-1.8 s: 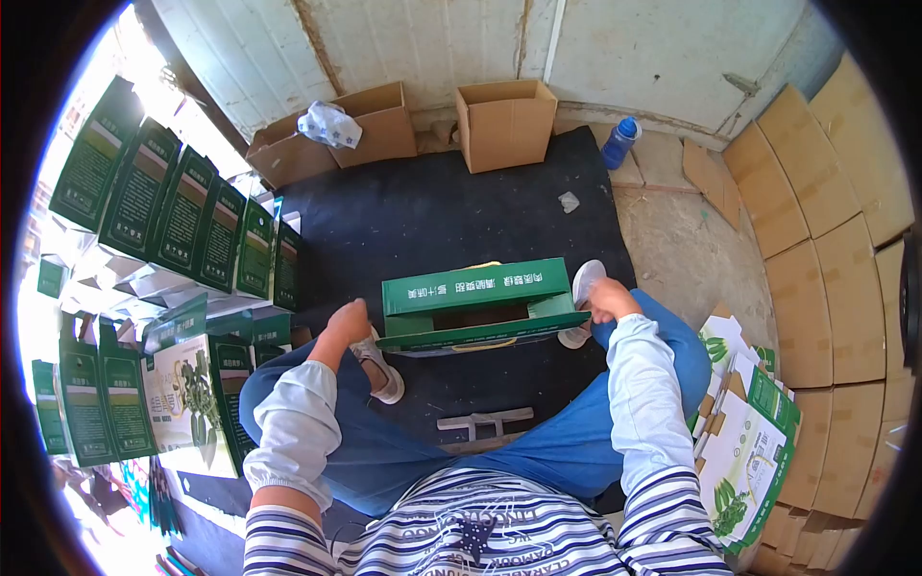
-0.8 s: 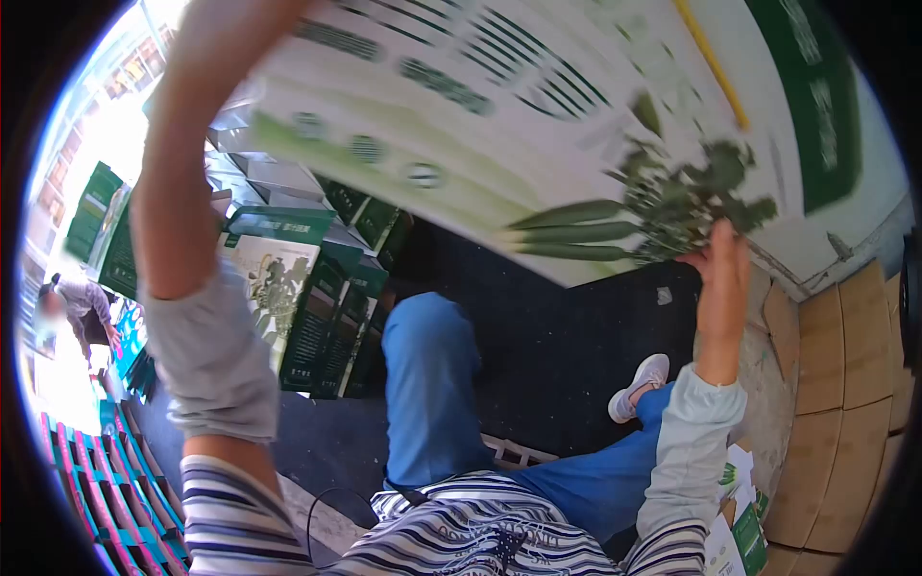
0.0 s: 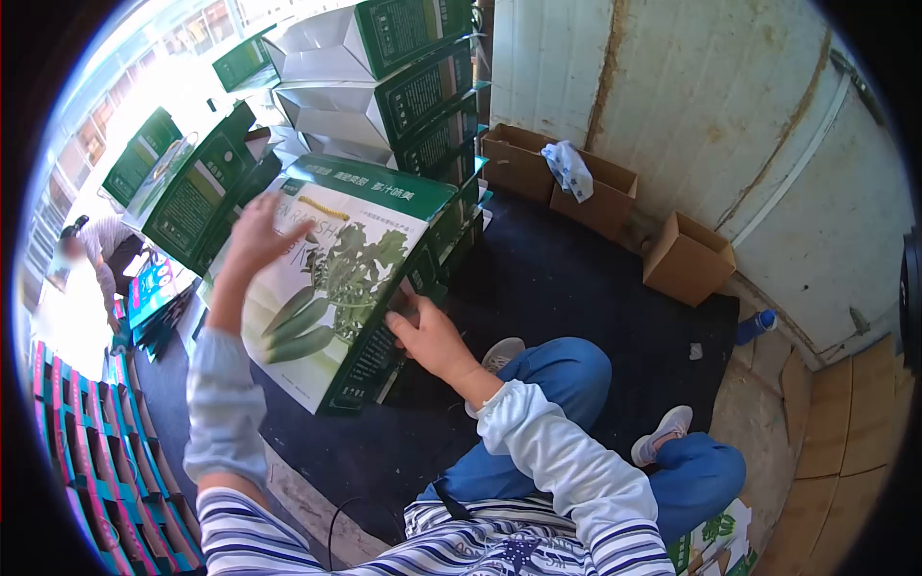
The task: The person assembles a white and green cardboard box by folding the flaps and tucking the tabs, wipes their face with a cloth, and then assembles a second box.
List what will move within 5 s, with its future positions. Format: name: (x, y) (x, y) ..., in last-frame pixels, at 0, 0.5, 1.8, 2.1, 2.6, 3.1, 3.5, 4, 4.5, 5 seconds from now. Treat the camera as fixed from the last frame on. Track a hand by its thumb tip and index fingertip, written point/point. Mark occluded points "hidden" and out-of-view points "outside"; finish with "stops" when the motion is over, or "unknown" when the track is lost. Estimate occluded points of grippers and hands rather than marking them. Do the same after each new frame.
dark green and white radish gift box: (337, 276) (315, 269) (344, 268) stops
bright green and white gift box: outside outside outside outside outside outside (835, 458) (727, 377) (673, 387) (674, 396)
left hand: (310, 231)/(283, 194) (355, 286)/(351, 234) (623, 360)/(612, 343) (623, 358)/(612, 342) (625, 358)/(619, 342) (626, 363)/(622, 345) (628, 367)/(635, 334) (699, 386)/(693, 336) (662, 383)/(657, 356) (648, 395)/(669, 358)
right hand: (389, 316)/(403, 298) (491, 391)/(479, 374) outside outside outside outside unknown

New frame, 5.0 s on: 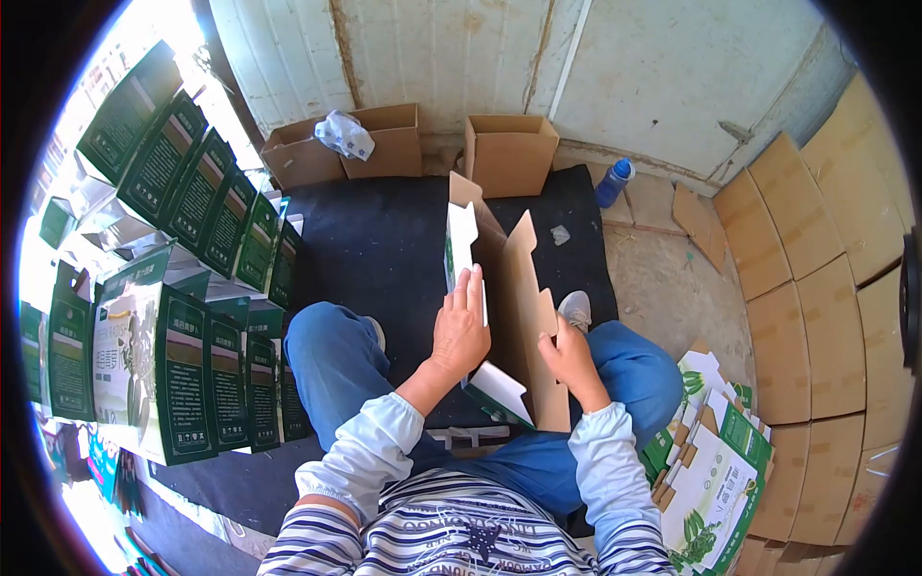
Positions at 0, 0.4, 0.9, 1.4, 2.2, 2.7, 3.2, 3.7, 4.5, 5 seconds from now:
bright green and white gift box: (501, 305) (505, 315) (501, 317) (485, 339) (499, 275) (512, 271) (513, 276) (518, 280) (527, 281) (532, 287)
left hand: (477, 316)/(474, 268) (497, 367)/(505, 315) (466, 353)/(457, 303) (432, 297)/(450, 271) (453, 269)/(414, 239) (465, 282)/(468, 235) (483, 313)/(484, 264) (503, 319)/(500, 269) (515, 316)/(513, 273) (519, 324)/(514, 285)
right hand: (543, 335)/(546, 310) (555, 320)/(557, 303) (550, 327)/(550, 311) (604, 285)/(624, 251) (544, 302)/(541, 308) (564, 296)/(569, 291) (559, 279)/(575, 259) (550, 214)/(542, 192) (545, 375)/(560, 361) (544, 369)/(551, 359)

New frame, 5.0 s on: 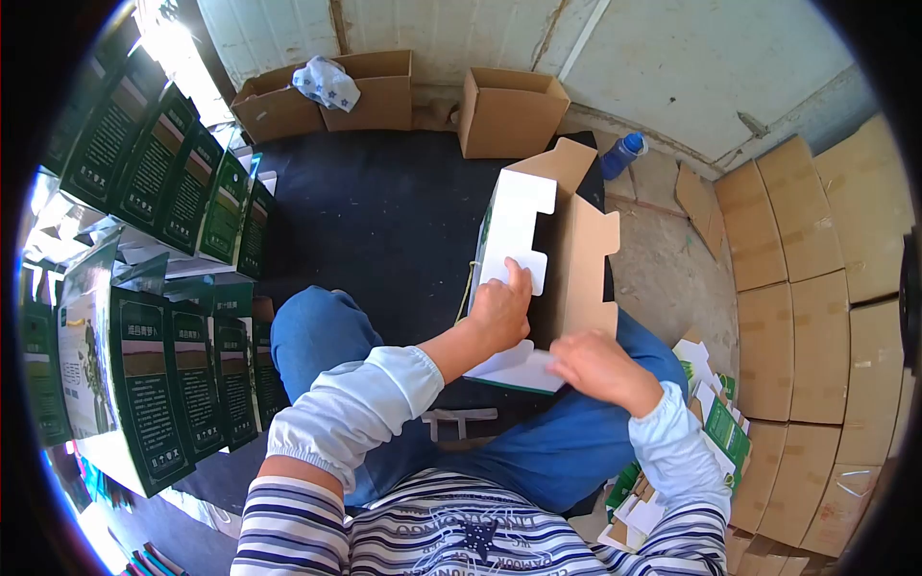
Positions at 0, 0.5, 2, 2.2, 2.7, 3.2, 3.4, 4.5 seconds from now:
bright green and white gift box: (543, 276) (538, 279) (518, 279) (517, 275) (462, 273) (459, 267) (462, 272) (466, 260)
left hand: (524, 316)/(521, 270) (521, 356)/(512, 293) (571, 376)/(547, 337) (558, 353)/(546, 341) (414, 329)/(411, 322) (435, 314)/(421, 264) (444, 330)/(432, 285) (434, 311)/(420, 276)
right hand: (552, 374)/(561, 362) (567, 219)/(593, 195) (556, 237)/(572, 213) (560, 233)/(568, 197) (545, 267)/(560, 217) (518, 273)/(521, 231) (513, 285)/(515, 254) outside

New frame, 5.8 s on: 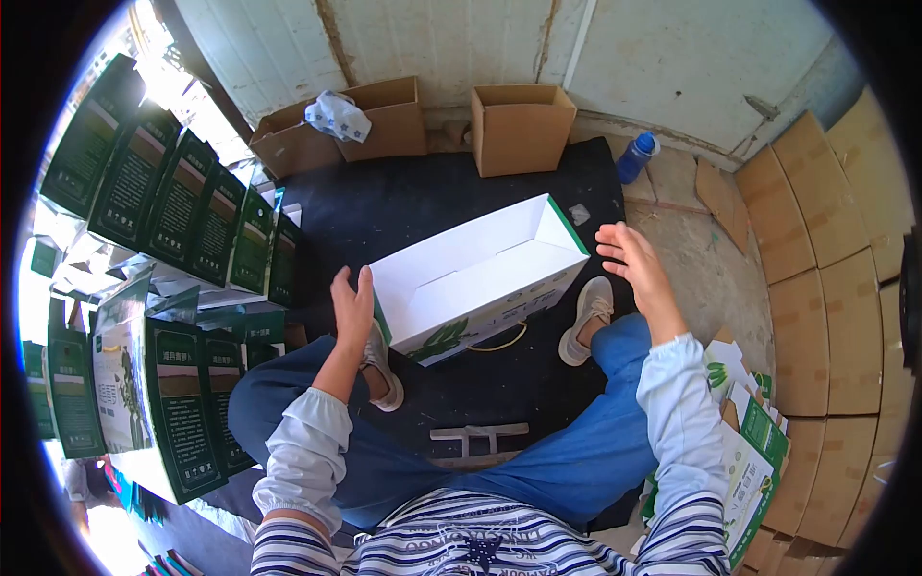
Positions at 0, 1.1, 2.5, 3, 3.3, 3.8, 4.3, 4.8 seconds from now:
bright green and white gift box: (478, 279) (482, 236) (496, 340) (495, 344) (486, 344) (496, 342) stops
left hand: (368, 271)/(350, 268) (329, 261)/(364, 259) (412, 348)/(405, 313) (412, 354)/(404, 332) (396, 358)/(379, 348) (456, 351)/(443, 300) (453, 336)/(452, 297) (444, 349)/(451, 300)
right hand: (620, 224)/(603, 231) (616, 238)/(592, 252) (584, 324)/(598, 307) (573, 322)/(570, 295) (551, 349)/(559, 294) (544, 329)/(557, 296) (541, 326)/(556, 302) (549, 337)/(545, 293)

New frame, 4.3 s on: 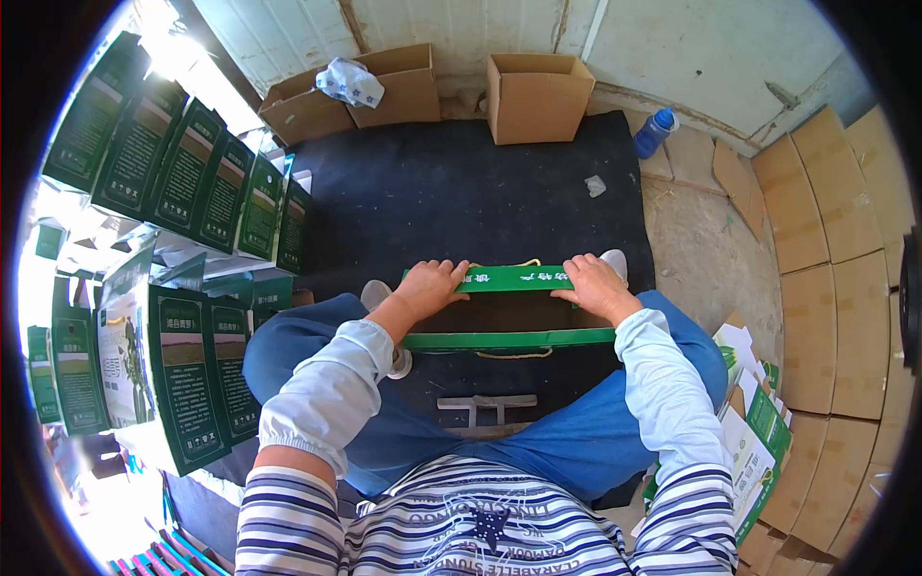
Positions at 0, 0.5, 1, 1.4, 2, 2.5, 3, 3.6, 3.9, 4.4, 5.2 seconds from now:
bright green and white gift box: (507, 305) (508, 311) (504, 309) (505, 309) (505, 311) (503, 311) (480, 300) (497, 290) (496, 290) (493, 290) (489, 286)
left hand: (465, 301)/(465, 262) (455, 315)/(464, 265) (504, 310)/(493, 268) (500, 298)/(498, 266) (466, 314)/(460, 263) (449, 325)/(446, 267) (434, 294)/(421, 275) (420, 304)/(391, 238) (419, 304)/(391, 240) (418, 303)/(391, 241) (426, 288)/(405, 245)
right hand: (555, 294)/(571, 271) (562, 306)/(560, 261) (540, 306)/(545, 262) (522, 295)/(525, 264) (548, 305)/(553, 265) (559, 307)/(552, 262) (544, 296)/(537, 250) (559, 279)/(572, 245) (577, 287)/(581, 294) (567, 306)/(588, 279) (578, 290)/(585, 250)

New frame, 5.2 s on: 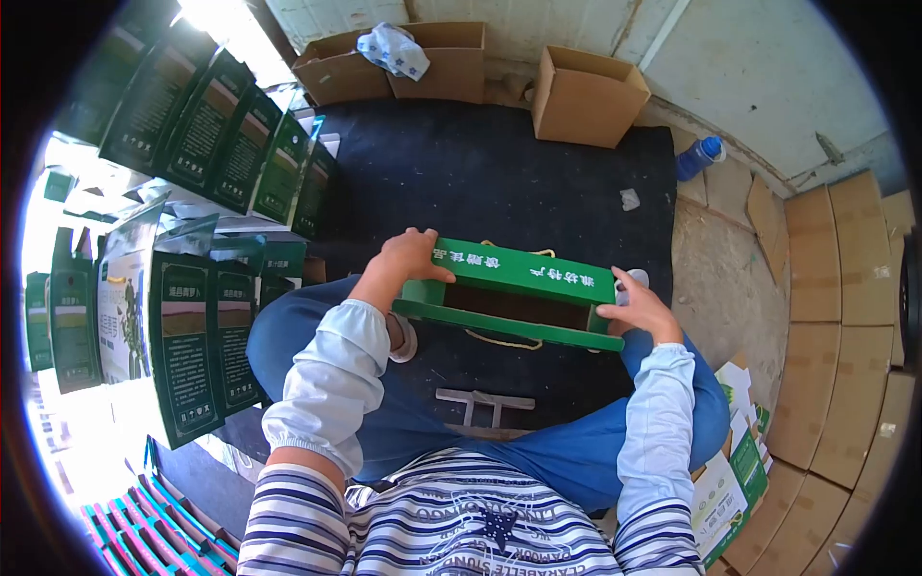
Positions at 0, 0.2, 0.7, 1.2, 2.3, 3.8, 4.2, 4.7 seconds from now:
right hand: (601, 313)/(613, 271) (595, 311)/(612, 264) (589, 310)/(598, 263) (588, 312)/(598, 267) (585, 311)/(598, 268) (590, 314)/(616, 266) (583, 333)/(595, 311) (573, 315)/(581, 301)

